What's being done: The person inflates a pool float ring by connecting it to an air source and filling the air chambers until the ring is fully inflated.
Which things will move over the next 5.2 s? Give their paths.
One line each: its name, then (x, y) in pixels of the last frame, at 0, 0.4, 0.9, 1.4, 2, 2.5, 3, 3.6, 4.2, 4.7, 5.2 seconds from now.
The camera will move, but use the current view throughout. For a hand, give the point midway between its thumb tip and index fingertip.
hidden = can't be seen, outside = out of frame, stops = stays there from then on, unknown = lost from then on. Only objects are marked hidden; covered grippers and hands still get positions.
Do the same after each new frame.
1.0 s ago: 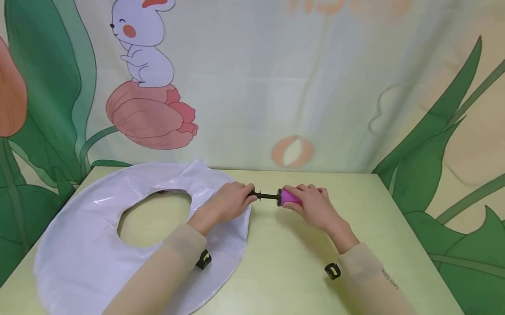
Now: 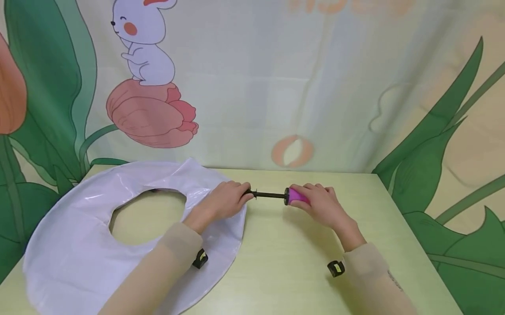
white inflatable pool ring: (107, 248) (114, 249) (118, 248) (104, 248) (105, 248) (116, 250) (114, 251) (113, 251) (104, 250) (112, 249) (116, 249)
purple and black hand pump: (292, 197) (277, 197) (276, 196) (293, 197) (294, 198) (276, 200) (275, 196) (281, 198) (293, 194) (284, 198) (274, 196)
right hand: (279, 191) (266, 191) (267, 190) (281, 191) (280, 193) (266, 194) (264, 192) (272, 190) (279, 189) (273, 191) (265, 190)

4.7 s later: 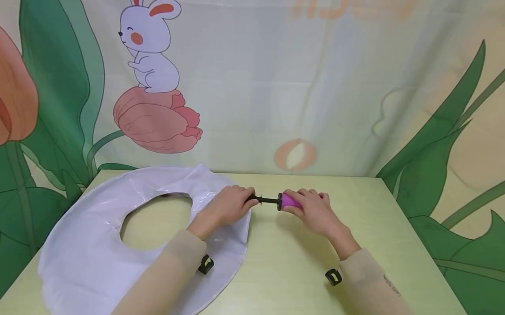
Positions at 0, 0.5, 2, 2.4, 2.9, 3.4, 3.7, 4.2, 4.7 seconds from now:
purple and black hand pump: (286, 202) (277, 200) (287, 198) (278, 198) (299, 196) (287, 197) (288, 199) (298, 199) (283, 200)

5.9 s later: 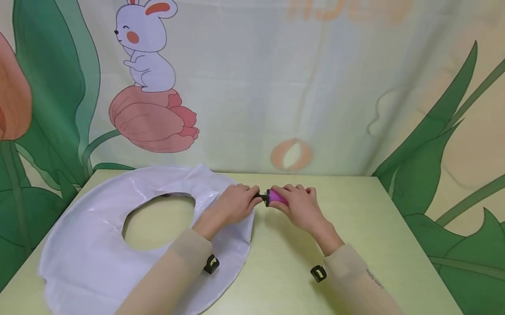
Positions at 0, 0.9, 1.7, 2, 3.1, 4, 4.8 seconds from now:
white inflatable pool ring: (120, 253) (118, 252) (109, 251) (119, 253) hidden (122, 252) (123, 252)
purple and black hand pump: (275, 198) (281, 199) (293, 198) (280, 197) hidden (275, 198) (278, 197)
right hand: (264, 193) (271, 193) (279, 194) (269, 193) unknown

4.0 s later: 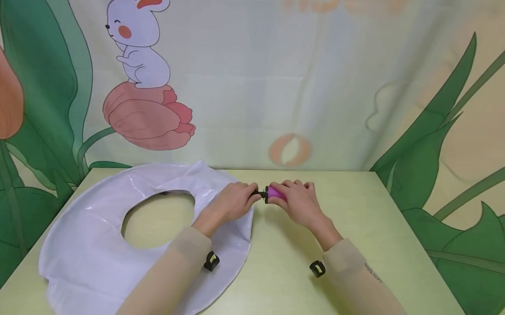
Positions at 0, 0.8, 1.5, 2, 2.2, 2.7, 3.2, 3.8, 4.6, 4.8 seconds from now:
white inflatable pool ring: (119, 251) (119, 251) (116, 253) (117, 253) (116, 253) (117, 251) (105, 251) (109, 252) (111, 253) (104, 252)
purple and black hand pump: (273, 194) (276, 194) (276, 195) (272, 191) (277, 195) (273, 192) (293, 196) (284, 196) (284, 196) (292, 197)
left hand: (251, 193) (248, 190) (245, 192) (248, 191) (244, 191) (250, 191) (242, 192) stops
right hand: (264, 190) (265, 188) (265, 190) (261, 189) (266, 191) (263, 189) (279, 191) (273, 190) (272, 190) (277, 191)

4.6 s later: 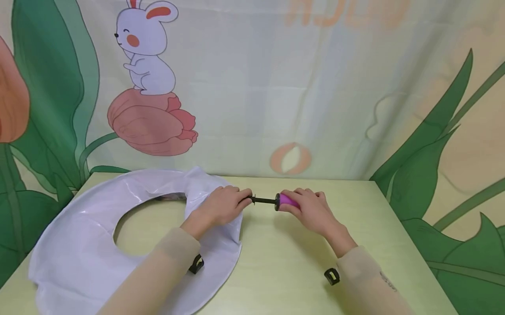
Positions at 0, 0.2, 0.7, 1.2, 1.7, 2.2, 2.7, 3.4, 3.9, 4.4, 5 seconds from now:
white inflatable pool ring: (111, 257) (105, 256) (112, 256) (118, 257) (117, 257) (104, 257) (113, 257) (113, 257) (117, 257) (101, 256) (105, 256)
purple and black hand pump: (284, 202) (292, 203) (284, 202) (273, 202) (279, 202) (293, 202) (277, 203) (278, 203) (272, 201) (290, 201) (288, 201)
right hand: (273, 196) (277, 196) (272, 197) (262, 196) (269, 196) (277, 197) (267, 197) (267, 197) (261, 196) (278, 197) (277, 197)

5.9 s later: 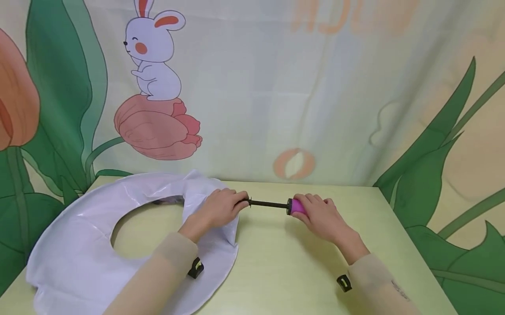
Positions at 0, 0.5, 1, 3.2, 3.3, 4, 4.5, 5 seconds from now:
white inflatable pool ring: (108, 259) (119, 260) (118, 261) (111, 259) (110, 257) (120, 259) (105, 259) (116, 259)
purple and black hand pump: (294, 207) (275, 205) (274, 204) (294, 204) (290, 204) (282, 206) (293, 204) (283, 207)
right hand: (281, 201) (266, 200) (264, 201) (277, 201) unknown

